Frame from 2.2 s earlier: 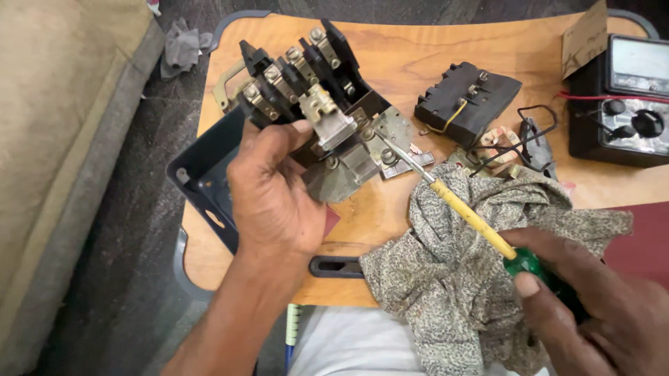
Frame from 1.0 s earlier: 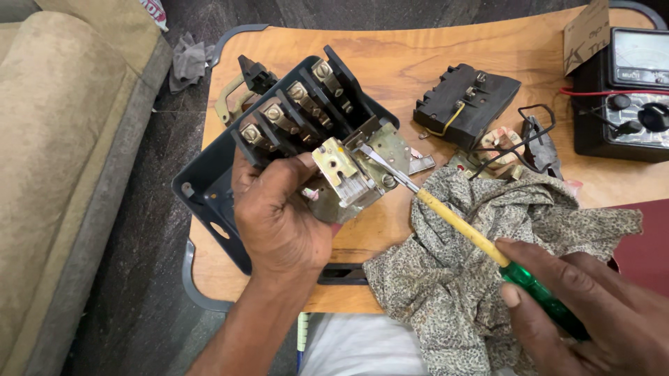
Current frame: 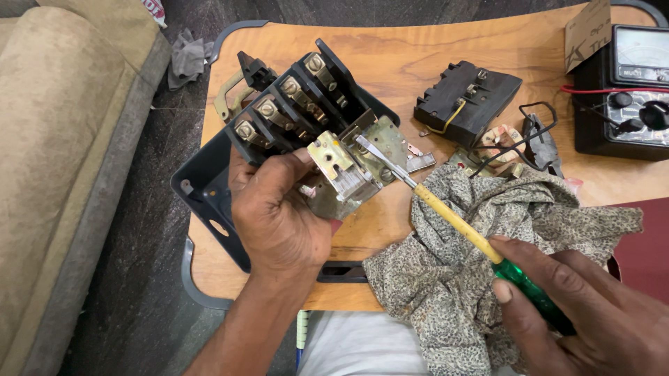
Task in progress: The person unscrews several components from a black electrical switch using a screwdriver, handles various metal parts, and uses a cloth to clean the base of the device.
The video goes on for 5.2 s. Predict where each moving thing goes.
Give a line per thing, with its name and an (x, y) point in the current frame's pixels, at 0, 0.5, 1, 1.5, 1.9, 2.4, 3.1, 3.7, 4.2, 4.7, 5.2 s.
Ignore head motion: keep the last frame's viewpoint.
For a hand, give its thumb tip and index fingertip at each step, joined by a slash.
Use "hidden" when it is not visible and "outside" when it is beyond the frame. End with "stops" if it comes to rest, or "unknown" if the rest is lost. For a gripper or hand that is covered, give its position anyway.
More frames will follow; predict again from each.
black electrical switch with metal base: (314, 134) (316, 139) (317, 137) (324, 132) (343, 139) (446, 182) (440, 183) (444, 174) (446, 173) (441, 180) (427, 170)
yellow screwdriver with green handle: (468, 232) (470, 236) (454, 236) (452, 231) (594, 158) (513, 150) (508, 164) (506, 159) (505, 162) (509, 162) (513, 152)
left hand: (298, 159)/(286, 122) (306, 166)/(280, 114) (306, 168)/(283, 121) (309, 160)/(293, 118) (321, 160)/(323, 121) (419, 173)/(427, 142) (408, 174)/(418, 138) (403, 169)/(422, 139) (407, 170)/(427, 151) (409, 183)/(419, 147) (402, 171)/(405, 137)
right hand: (503, 284)/(508, 230) (498, 277)/(503, 230) (476, 279)/(483, 235) (508, 278)/(483, 254) (582, 261)/(575, 218) (492, 263)/(504, 157) (495, 237)/(490, 181) (505, 227)/(487, 171) (513, 226)/(489, 172) (506, 234)/(491, 164) (488, 243)/(490, 174)

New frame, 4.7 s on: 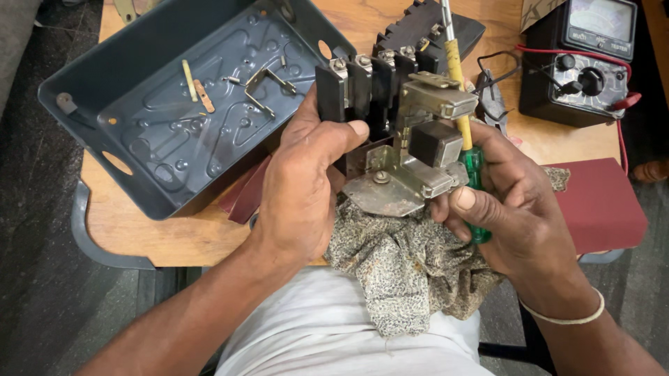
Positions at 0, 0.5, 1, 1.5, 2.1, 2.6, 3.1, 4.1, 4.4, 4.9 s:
black electrical switch with metal base: (392, 131) (380, 115) outside (148, 20) (143, 15) (140, 11) (156, 11) (147, 3) (158, 9) (180, 17)
yellow screwdriver with green handle: (462, 115) (471, 101) (404, 158) (366, 183) (353, 183) (353, 180) (351, 184) (347, 174) (361, 158) (359, 175)
left hand: (357, 130)/(371, 88) (354, 110)/(358, 69) outside (86, 25)/outside (78, 41)/outside (103, 53)/outside (128, 69)/outside (123, 71)/outside (141, 94)/outside (164, 84)/outside
right hand: (454, 191)/(440, 118) (437, 200)/(442, 127) (421, 220)/(421, 176) (395, 228)/(397, 186) (395, 225)/(383, 196) (397, 220)/(379, 192) (390, 224)/(371, 203) (378, 221)/(364, 195) (393, 199)/(397, 158) (376, 213)/(376, 196)

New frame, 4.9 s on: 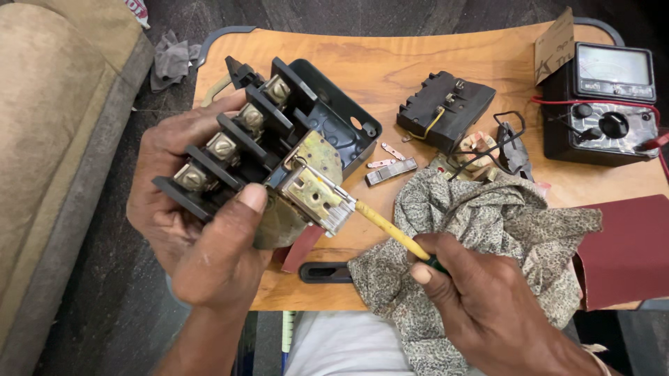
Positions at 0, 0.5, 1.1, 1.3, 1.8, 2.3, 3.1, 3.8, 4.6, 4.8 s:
black electrical switch with metal base: (256, 157) (257, 151) (247, 146) (247, 144) (247, 153) (241, 152) (238, 154) (236, 152) (242, 142) (246, 146)
yellow screwdriver with green handle: (397, 234) (397, 224) (391, 225) (401, 234) (410, 240) (414, 245) (411, 245) (409, 242) (435, 254) (429, 254)
left hand: (246, 202)/(224, 129) (250, 201)/(222, 128) (236, 187)/(216, 134) (226, 181)/(215, 134) (206, 183)/(213, 132) (202, 184)/(210, 129) (202, 187)/(208, 131) (199, 188)/(198, 130) (191, 169)/(200, 168) (200, 176)/(205, 140)
right hand: (414, 269)/(414, 253) (417, 254)/(423, 227) (424, 270)/(420, 224) (429, 272)/(427, 226) (445, 285)/(438, 234) (457, 299)/(450, 248) (449, 296)/(447, 248) (447, 292)/(443, 245) (462, 299)/(467, 255) (463, 299)/(461, 258)

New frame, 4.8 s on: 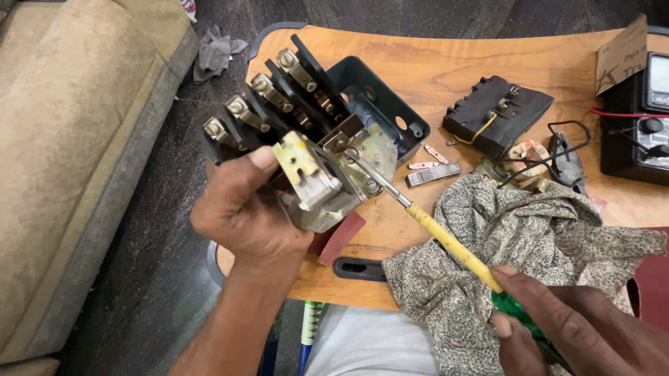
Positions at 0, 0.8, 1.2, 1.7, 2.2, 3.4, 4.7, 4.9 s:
black electrical switch with metal base: (303, 136) (298, 142) (296, 139) (295, 139) (296, 140) (274, 116) (322, 125) (324, 127)
yellow screwdriver with green handle: (468, 260) (454, 248) (451, 246) (448, 246) (447, 247) (474, 253) (434, 240) (442, 241)
left hand: (259, 161)/(266, 127) (264, 172)/(269, 119) (261, 171)/(269, 121) (264, 169)/(264, 115) (267, 175)/(264, 112) (242, 123)/(233, 93) (316, 123)/(301, 110) (318, 123)/(304, 107)
right hand: (502, 309)/(504, 268) (490, 304)/(494, 259) (488, 306)/(490, 260) (489, 302)/(491, 255) (486, 303)/(490, 256) (513, 310)/(513, 268) (471, 284)/(469, 246) (482, 285)/(474, 250)

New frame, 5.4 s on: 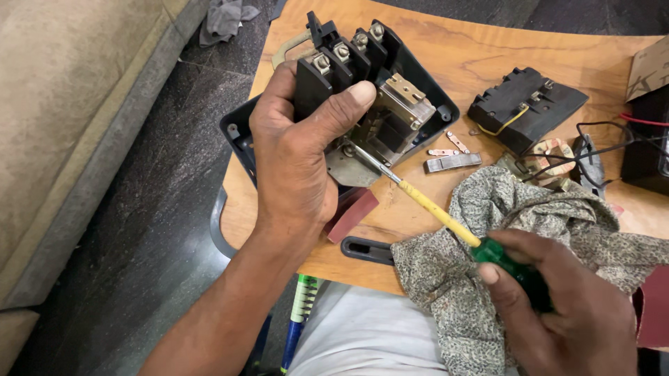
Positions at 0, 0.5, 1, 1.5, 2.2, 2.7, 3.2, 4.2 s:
black electrical switch with metal base: (362, 101) (363, 104) (365, 107) (376, 96) (351, 105) (351, 110) (356, 114) (358, 119)
yellow screwdriver with green handle: (453, 225) (436, 229) (433, 230) (437, 236) (554, 241) (512, 255) (499, 247) (476, 243)
left hand: (363, 93)/(343, 74) (358, 103)/(342, 87) (358, 115)/(342, 80) (366, 114)/(351, 74) (306, 80)/(323, 64) (308, 100)/(329, 72) (312, 117)/(331, 79) (329, 150)/(330, 89)
right hand: (486, 273)/(500, 244) (464, 273)/(472, 246) (457, 272)/(473, 249) (468, 271)/(461, 276) (589, 305)/(594, 276) (542, 306)/(551, 263) (534, 301)/(540, 252) (517, 300)/(520, 251)

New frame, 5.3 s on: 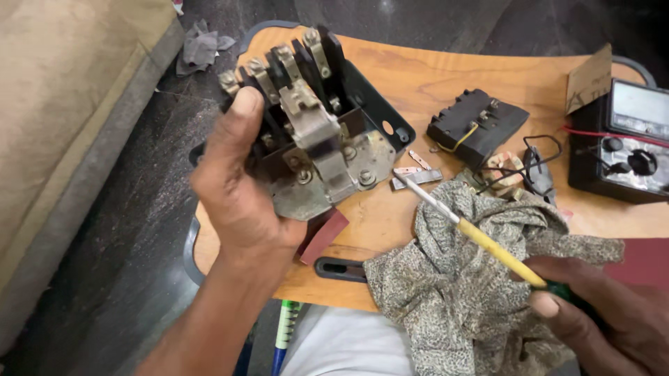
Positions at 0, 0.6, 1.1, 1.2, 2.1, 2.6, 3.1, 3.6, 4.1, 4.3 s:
black electrical switch with metal base: (308, 125) (416, 196) (448, 214) (448, 213) (460, 204) (462, 204) (458, 209) (449, 218) stops
left hand: (245, 104)/(279, 91) (352, 149)/(400, 151) (406, 170)/(440, 170) (410, 171)/(440, 170) (409, 200)/(437, 163) (421, 223)/(446, 167) (422, 231)/(442, 161) (408, 225)/(443, 171) (407, 222)/(436, 165) (407, 223)/(435, 167)
right hand: (529, 292)/(521, 262) (473, 292)/(500, 201) (493, 256)/(490, 210) (490, 256)/(492, 210) (476, 249)/(485, 215) (472, 252)/(485, 218) (475, 256)/(495, 216) (489, 265)/(500, 224) (476, 266)/(491, 222) (476, 270)/(493, 224)

